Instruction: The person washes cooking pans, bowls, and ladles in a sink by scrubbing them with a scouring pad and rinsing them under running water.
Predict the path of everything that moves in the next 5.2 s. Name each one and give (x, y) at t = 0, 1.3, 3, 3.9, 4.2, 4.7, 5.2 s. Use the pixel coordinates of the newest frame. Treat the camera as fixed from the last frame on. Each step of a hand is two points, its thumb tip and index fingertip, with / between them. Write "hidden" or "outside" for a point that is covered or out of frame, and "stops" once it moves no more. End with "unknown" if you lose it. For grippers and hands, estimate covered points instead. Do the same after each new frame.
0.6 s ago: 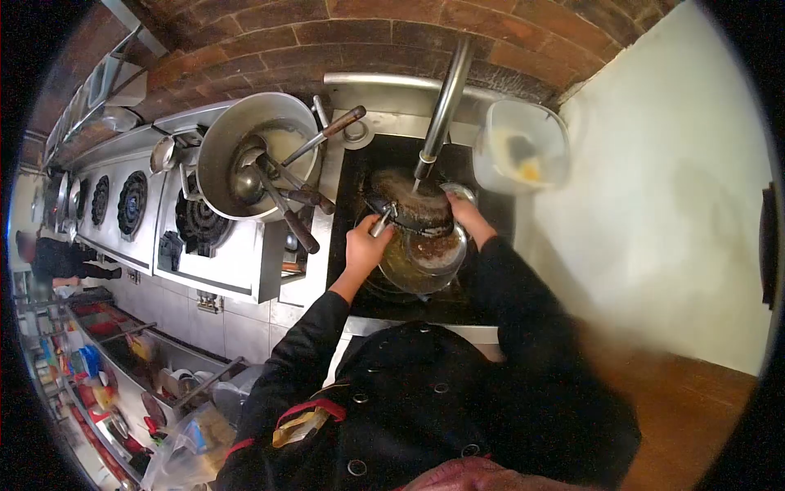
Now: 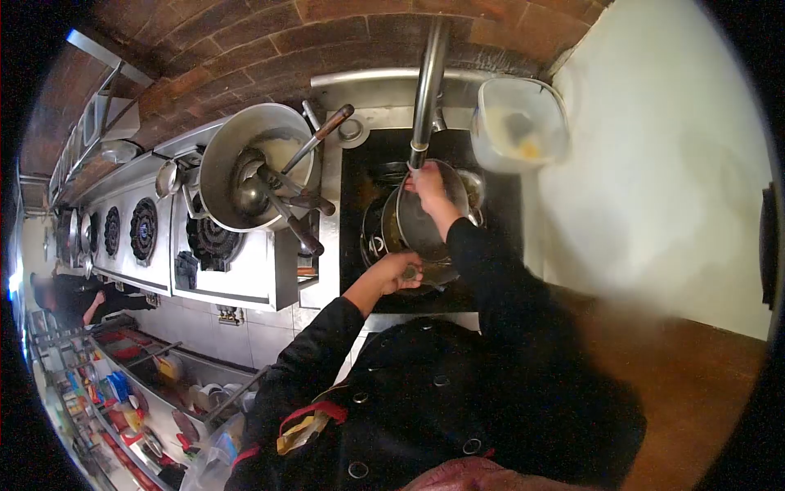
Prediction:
metal frying pan with dark underside: (432, 209) (409, 215) (418, 244) (339, 321) (192, 342) (133, 284) (131, 240)
left hand: (419, 259)/(419, 263) (388, 269)/(391, 272) (412, 295)/(405, 295) (305, 391)/(300, 366) (237, 396)/(241, 382) (152, 298)/(154, 294) (138, 254)/(141, 249)
right hand: (409, 164)/(416, 166) (433, 230)/(435, 237) (418, 252)/(413, 249) (440, 281)/(431, 267) (363, 306)/(361, 282) (333, 311)/(352, 292) (336, 310)/(349, 292)

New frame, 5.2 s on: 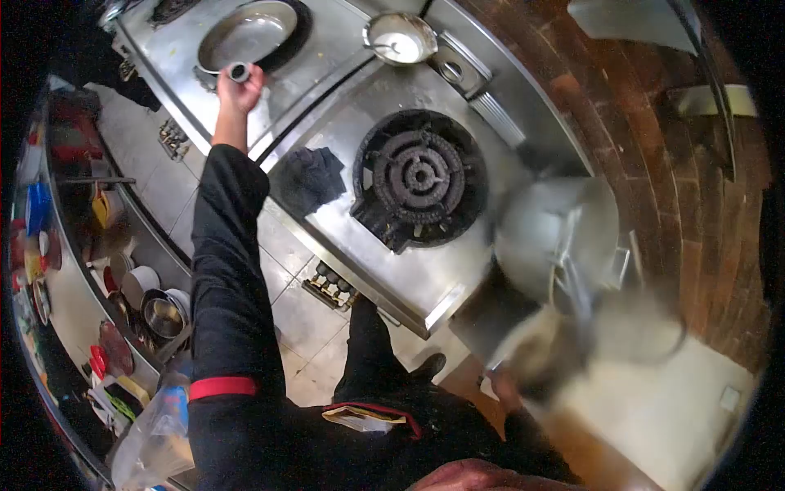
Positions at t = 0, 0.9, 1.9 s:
metal frying pan with dark underside: (248, 37) (353, 91) (353, 91)
left hand: (232, 67)/(244, 66) (456, 275)/(457, 249) (497, 420)/(493, 411)
right hand: (487, 373)/(503, 363) (528, 378)/(528, 377) (520, 379)/(518, 377)

